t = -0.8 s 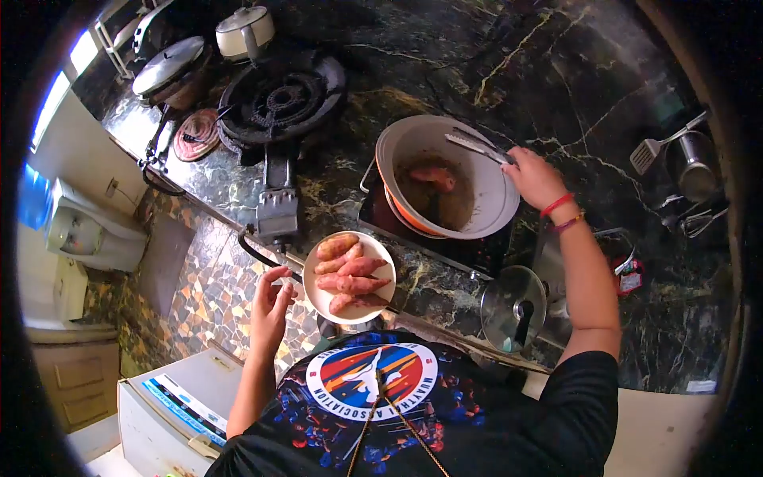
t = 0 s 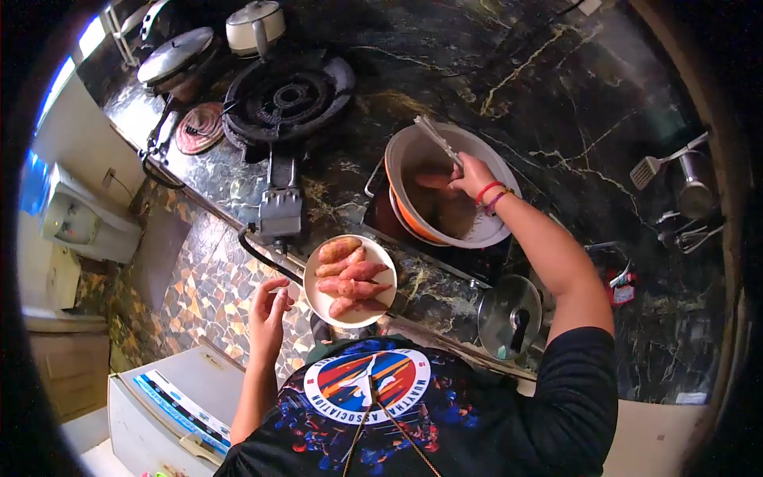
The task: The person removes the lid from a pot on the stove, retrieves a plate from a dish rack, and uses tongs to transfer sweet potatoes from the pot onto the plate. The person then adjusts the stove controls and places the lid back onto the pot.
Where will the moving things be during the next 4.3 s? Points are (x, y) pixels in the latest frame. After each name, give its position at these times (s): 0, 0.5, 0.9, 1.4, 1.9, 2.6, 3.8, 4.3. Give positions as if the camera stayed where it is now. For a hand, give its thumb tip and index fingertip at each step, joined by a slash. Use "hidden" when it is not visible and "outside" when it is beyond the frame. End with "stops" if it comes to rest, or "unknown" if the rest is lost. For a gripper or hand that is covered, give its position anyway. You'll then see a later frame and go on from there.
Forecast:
metal tongs: (440, 142) (441, 140) (539, 135) (536, 307) (565, 321) (468, 163) (461, 163) (317, 194)
white plate of sweet potatoes: (349, 280) (349, 280) (349, 280) (351, 281) (355, 281) (311, 300) (385, 344) (229, 323)
glass pot lid with black handle: (509, 316) (509, 316) (509, 316) (511, 317) (548, 326) (463, 188) (484, 200) (436, 209)
left hand: (284, 291)/(286, 283) (287, 284)/(287, 275) (270, 278)/(276, 273) (319, 311)/(314, 297) (320, 305)/(321, 292) (295, 343)/(286, 323) (352, 335)/(369, 329) (250, 368)/(236, 354)
right hand: (451, 187)/(459, 169) (453, 186)/(459, 168) (519, 174)/(521, 173) (515, 324)/(526, 327) (551, 342)/(559, 346) (486, 190)/(493, 175) (481, 194)/(496, 186) (355, 244)/(350, 206)

